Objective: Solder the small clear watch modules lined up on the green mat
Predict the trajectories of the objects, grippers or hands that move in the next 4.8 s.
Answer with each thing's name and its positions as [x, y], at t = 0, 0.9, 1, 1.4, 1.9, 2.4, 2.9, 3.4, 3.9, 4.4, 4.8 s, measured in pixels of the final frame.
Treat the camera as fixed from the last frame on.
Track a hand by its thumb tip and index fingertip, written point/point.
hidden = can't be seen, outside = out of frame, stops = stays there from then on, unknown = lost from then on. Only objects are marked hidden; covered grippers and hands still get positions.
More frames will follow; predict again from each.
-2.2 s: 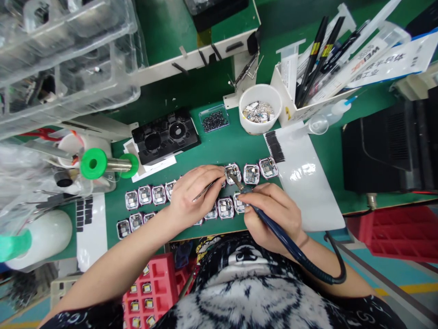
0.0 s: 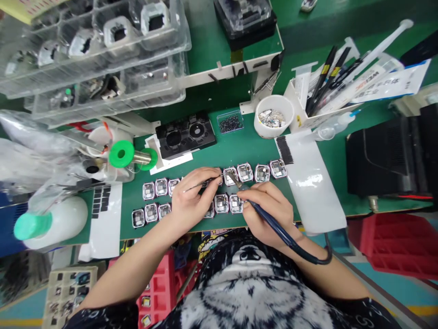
dark blue soldering iron: [267, 218] [264, 217] [264, 217] [263, 217] [266, 217] [267, 217] [264, 215] [262, 213] [268, 216] [267, 233] [245, 218]
black tweezers: [203, 183] [205, 181] [205, 181] [205, 181] [201, 179] [205, 179] [205, 178] [205, 178] [204, 175] [180, 183] [189, 183]
left hand: [219, 181]/[223, 176] [220, 179]/[224, 174] [220, 180]/[223, 175] [219, 180]/[223, 174] [217, 179]/[221, 172] [220, 178]/[224, 173] [220, 178]/[224, 173] [220, 177]/[225, 172] [220, 176]/[224, 171] [200, 182]/[201, 176] [203, 181]/[205, 176]
right hand: [248, 203]/[238, 195] [245, 203]/[236, 195] [244, 203]/[236, 194] [243, 203]/[235, 194] [247, 202]/[238, 195] [246, 204]/[238, 196] [245, 202]/[236, 193] [243, 200]/[234, 192] [249, 203]/[240, 194] [245, 214]/[237, 204] [228, 205]/[218, 198]

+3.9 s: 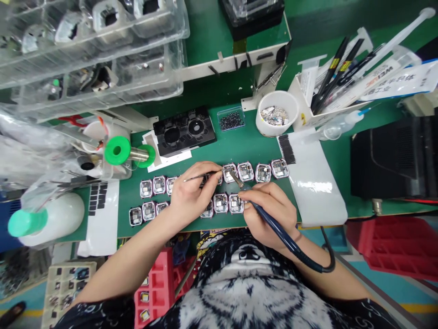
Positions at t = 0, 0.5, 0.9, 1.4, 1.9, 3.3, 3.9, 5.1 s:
dark blue soldering iron: [269, 219] [268, 238] [245, 220] [244, 219] [241, 217] [242, 219] [240, 218] [239, 228]
black tweezers: [203, 175] [178, 183] [187, 182] [190, 184] [188, 179] [188, 180] [185, 178] [163, 168]
left hand: [220, 176]/[224, 170] [199, 182]/[200, 175] [202, 180]/[205, 175] [203, 180]/[206, 177] [203, 178]/[205, 175] [203, 178]/[206, 174] [202, 178]/[205, 173] [184, 171]/[186, 168]
right hand: [249, 205]/[240, 196] [245, 216]/[237, 206] [227, 206]/[218, 199] [227, 207]/[217, 198] [225, 204]/[214, 196] [226, 205]/[215, 197] [224, 203]/[213, 196] [226, 213]/[213, 206]

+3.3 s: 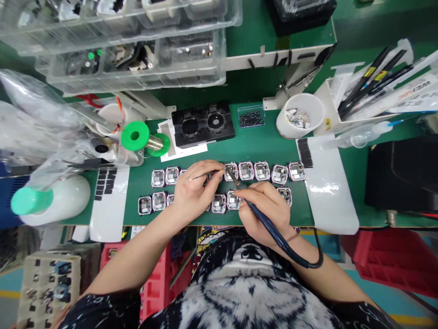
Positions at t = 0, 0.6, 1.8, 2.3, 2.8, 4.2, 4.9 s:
dark blue soldering iron: [262, 218] [259, 217] [263, 227] [245, 224] [245, 219] [240, 216] [240, 216]
black tweezers: [207, 174] [204, 172] [185, 159] [173, 173] [184, 176] [184, 173] [184, 172]
left hand: [221, 174]/[225, 169] [220, 173]/[224, 168] [206, 164]/[207, 161] [195, 174]/[196, 169] [201, 175]/[204, 171] stops
right hand: [244, 203]/[236, 193] [242, 201]/[233, 192] [246, 210]/[237, 202] [228, 207]/[219, 199] [228, 203]/[218, 194] [224, 201]/[214, 192] [224, 202]/[214, 194]

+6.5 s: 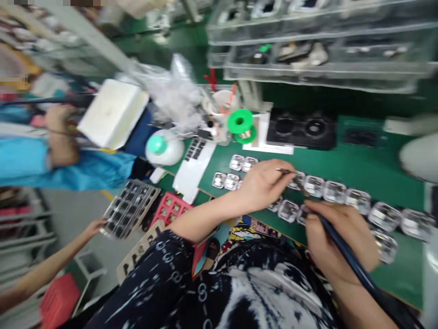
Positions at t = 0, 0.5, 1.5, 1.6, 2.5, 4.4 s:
dark blue soldering iron: [342, 249] [325, 240] [342, 242] [342, 242] [353, 254] outside
black tweezers: [286, 171] [287, 167] [273, 167] [273, 167] [259, 158] [272, 236]
left hand: [295, 176]/[296, 175] [291, 174]/[290, 178] [287, 174]/[291, 173] [287, 174]/[291, 173] [280, 169]/[280, 163] [291, 248]/[297, 245]
right hand: [311, 215]/[307, 202] [303, 211]/[301, 202] [309, 215]/[303, 202] [308, 214]/[302, 201] [315, 221]/[313, 211] outside

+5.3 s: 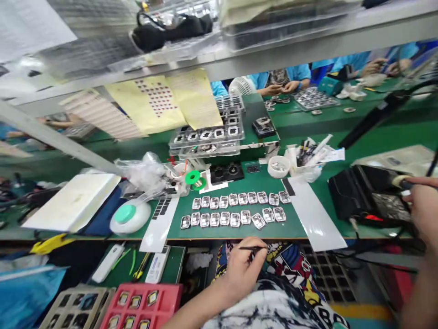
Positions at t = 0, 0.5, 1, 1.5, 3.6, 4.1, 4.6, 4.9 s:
black tweezers: [253, 248] [229, 226] [205, 173] hidden [168, 136] stops
clear plastic tray of watch cases: [207, 131] [207, 131] [207, 131] [200, 127] [196, 120] [198, 123] [192, 119] [190, 121]
left hand: [263, 251]/[269, 248] [238, 232]/[242, 233] [205, 151]/[209, 159] [196, 140]/[196, 143] [184, 130]/[185, 141] [186, 132]/[184, 140] [186, 131]/[184, 136] [185, 131]/[184, 136]

